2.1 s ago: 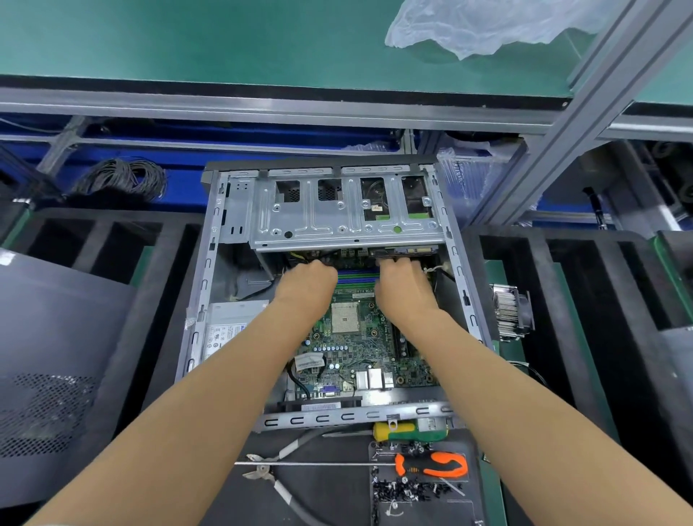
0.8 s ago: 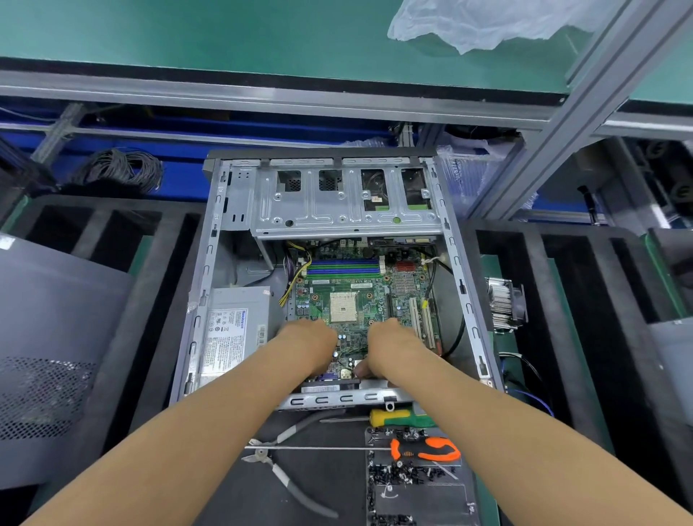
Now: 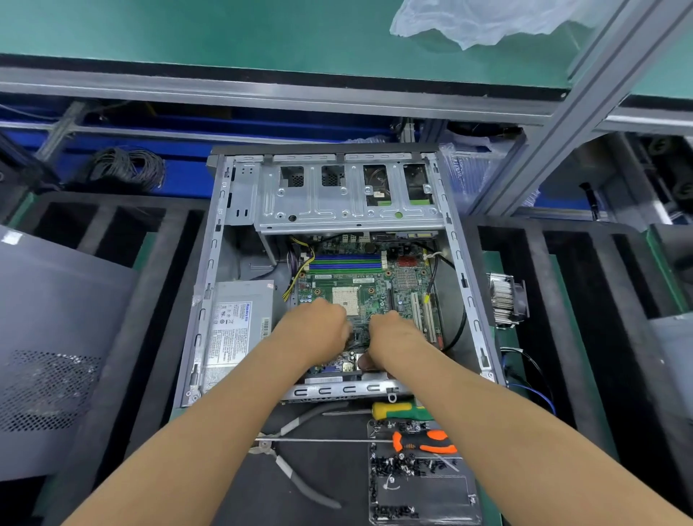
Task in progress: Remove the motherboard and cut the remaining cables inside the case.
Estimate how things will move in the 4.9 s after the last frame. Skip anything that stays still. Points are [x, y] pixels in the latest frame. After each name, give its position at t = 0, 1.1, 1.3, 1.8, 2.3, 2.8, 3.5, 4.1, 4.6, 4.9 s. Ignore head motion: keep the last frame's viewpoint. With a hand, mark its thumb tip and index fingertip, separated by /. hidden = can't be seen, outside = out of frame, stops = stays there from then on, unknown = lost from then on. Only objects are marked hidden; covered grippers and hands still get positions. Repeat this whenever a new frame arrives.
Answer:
green motherboard: [363, 310] [362, 309] [363, 308] [362, 309] [362, 308] [363, 307] [357, 277] [357, 290] [362, 303] [361, 303]
left hand: [345, 319]/[328, 329] [323, 332]/[337, 343] [311, 324]/[322, 322] [312, 346]/[316, 312] [308, 341]/[317, 309] [325, 356]/[323, 314] [357, 352]/[345, 356] [330, 341]/[325, 315] [337, 354]/[329, 335] [320, 346]/[314, 337]
right hand: [374, 356]/[381, 336] [368, 359]/[388, 325] [365, 339]/[363, 323] [351, 346]/[369, 343] [343, 359]/[366, 318] [343, 352]/[381, 329] [335, 288]/[373, 288] [344, 296]/[382, 305] [350, 318]/[378, 316] [347, 311]/[381, 319]

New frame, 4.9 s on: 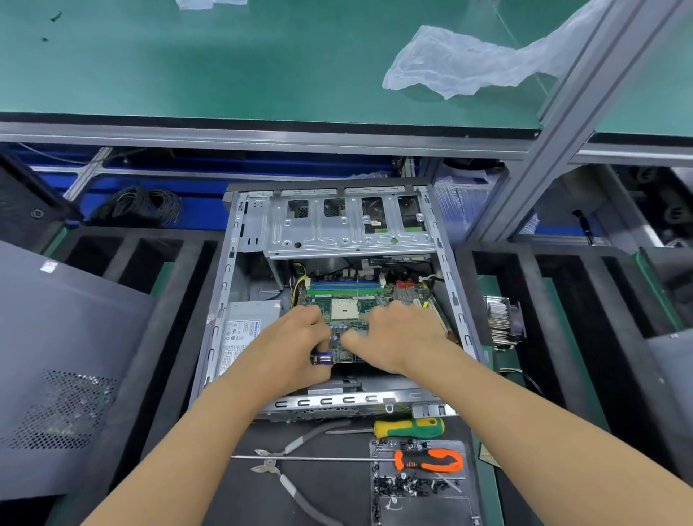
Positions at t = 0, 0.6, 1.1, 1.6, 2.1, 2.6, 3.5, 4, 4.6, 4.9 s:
green motherboard: [360, 321] [357, 324] [359, 309] [355, 303] [362, 300] [368, 300] [346, 311] [338, 327] [347, 331] [351, 353]
black cable with orange connector: [442, 333] [442, 333] [442, 333] [416, 341] [452, 383] [442, 370] hidden hidden hidden hidden
left hand: [322, 362]/[317, 353] [318, 373]/[308, 358] [303, 322]/[299, 311] [296, 308]/[293, 300] [300, 305]/[297, 294] [311, 309]/[306, 301] [324, 340]/[312, 327] [318, 346]/[310, 334] [333, 344]/[325, 315] [298, 318]/[308, 319]
right hand: [346, 328]/[379, 336] [343, 327]/[380, 340] [391, 313]/[413, 313] [416, 327]/[431, 335] [429, 355]/[445, 342] [439, 361]/[460, 348] [325, 320]/[374, 316] [345, 320]/[381, 340] [361, 318]/[385, 348] [341, 358]/[391, 360]

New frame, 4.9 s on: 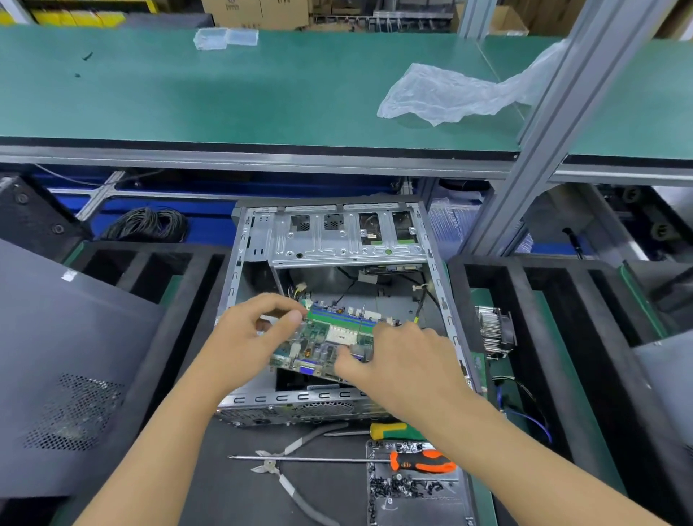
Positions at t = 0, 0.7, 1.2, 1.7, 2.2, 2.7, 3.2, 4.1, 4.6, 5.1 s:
green motherboard: [346, 347] [358, 352] [360, 348] [360, 351] [348, 337] [389, 297] [418, 264] [655, 326] outside [676, 401]
yellow and black power cable bundle: [297, 293] [301, 316] [324, 299] [299, 315] [297, 316] [305, 302] stops
left hand: [298, 316]/[308, 317] [328, 295]/[323, 306] [336, 299]/[332, 306] [320, 286]/[320, 280] [340, 285]/[338, 283] [293, 231]/[318, 248] [292, 252]/[267, 236] [482, 290]/[453, 274] [567, 313]/[539, 290] [505, 309]/[514, 317]
right hand: [336, 349]/[383, 354] [327, 364]/[376, 359] [329, 365]/[377, 365] [327, 361]/[375, 360] [345, 320]/[383, 344] [387, 230]/[422, 260] [433, 174]/[467, 231] outside outside outside

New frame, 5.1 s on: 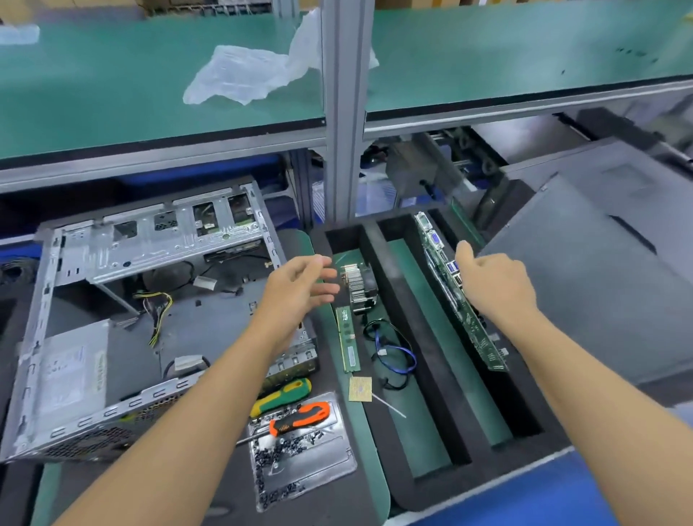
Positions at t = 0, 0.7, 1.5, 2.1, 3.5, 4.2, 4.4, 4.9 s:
green motherboard: [457, 293] [426, 330] [409, 306] stops
gray-handled cutting pliers: [173, 489] [173, 489] [168, 476] [179, 487] [201, 339] [253, 264] [269, 243] [261, 252]
yellow and black power cable bundle: [156, 311] [156, 311] [156, 311] [156, 311] [156, 311] [153, 295] [168, 297] [188, 294]
left hand: [316, 258]/[330, 263] [335, 285]/[346, 287] [142, 481]/[141, 472] [110, 468]/[117, 463] [146, 329]/[166, 334] [182, 284]/[142, 306] [195, 305]/[183, 313] [179, 319]/[177, 316]
right hand: [465, 247]/[478, 285] [414, 290]/[432, 316] outside/[214, 482] [172, 507]/[187, 494] [149, 402]/[170, 303] [223, 274]/[239, 272] [241, 248]/[249, 249] [233, 259]/[245, 255]

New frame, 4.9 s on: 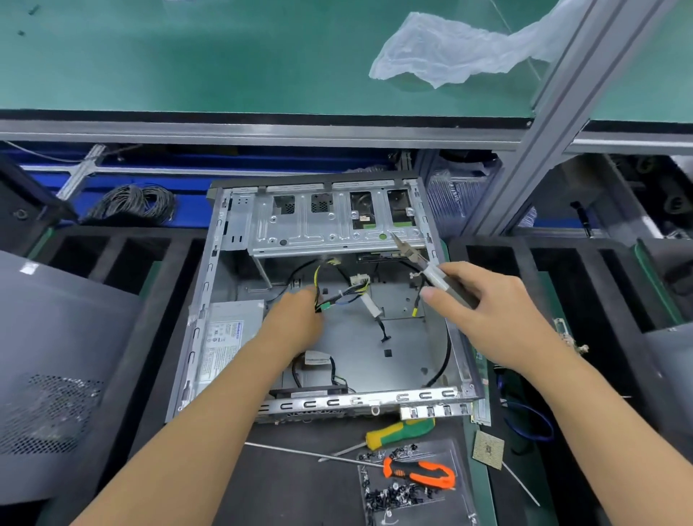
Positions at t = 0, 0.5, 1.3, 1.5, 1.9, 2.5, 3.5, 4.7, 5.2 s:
gray-handled cutting pliers: [431, 271] [415, 272] [416, 272] [413, 290] [379, 303] [367, 302] stops
yellow and black power cable bundle: [330, 287] [339, 295] [340, 291] [351, 292] [343, 287] stops
left hand: [317, 311]/[315, 307] [320, 316]/[323, 320] [343, 297]/[331, 280] [344, 288]/[350, 286] [337, 291]/[340, 284] [333, 291]/[337, 282] [336, 291]/[337, 283] [333, 290]/[339, 284] [330, 287]/[339, 282]
right hand: [429, 288]/[430, 279] [409, 288]/[409, 277] [410, 288]/[412, 271] [416, 312]/[422, 276] [389, 326]/[409, 305] [372, 319]/[395, 306] [381, 326]/[399, 321] [369, 312]/[392, 309] [364, 308]/[392, 326]

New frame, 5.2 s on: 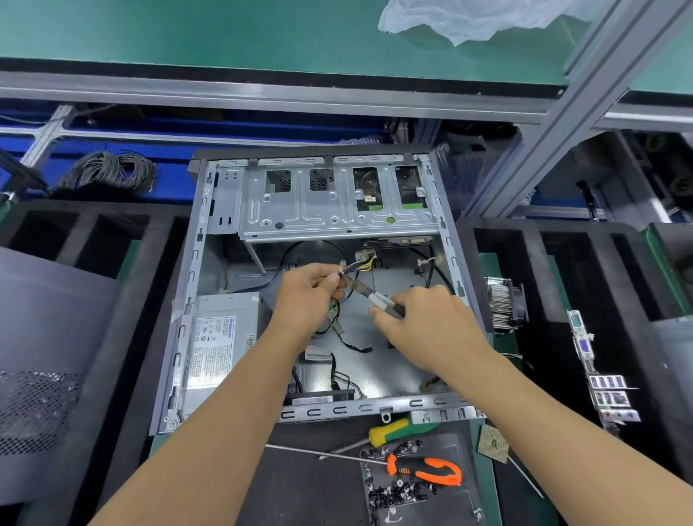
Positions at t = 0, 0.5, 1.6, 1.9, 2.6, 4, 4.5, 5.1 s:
gray-handled cutting pliers: [377, 298] [388, 280] [361, 266] [359, 275] [402, 291] [257, 497] [254, 485] [254, 485]
yellow and black power cable bundle: [345, 274] [346, 276] [338, 296] [335, 298] [322, 281] stops
small white cable tie: [341, 272] [344, 275] hidden hidden [339, 271] [249, 483] [380, 505] [531, 468]
left hand: [332, 275]/[343, 270] [338, 265]/[343, 273] [335, 288]/[346, 290] [321, 269]/[324, 275] [343, 268]/[340, 279] [242, 492]/[246, 479] [369, 490]/[364, 480] [358, 451]/[363, 461]
right hand: [372, 302]/[402, 320] [382, 290]/[409, 310] [348, 283]/[354, 279] [351, 295]/[356, 283] [387, 313]/[399, 306] [244, 524]/[258, 468] [392, 501]/[383, 502] [543, 470]/[542, 446]

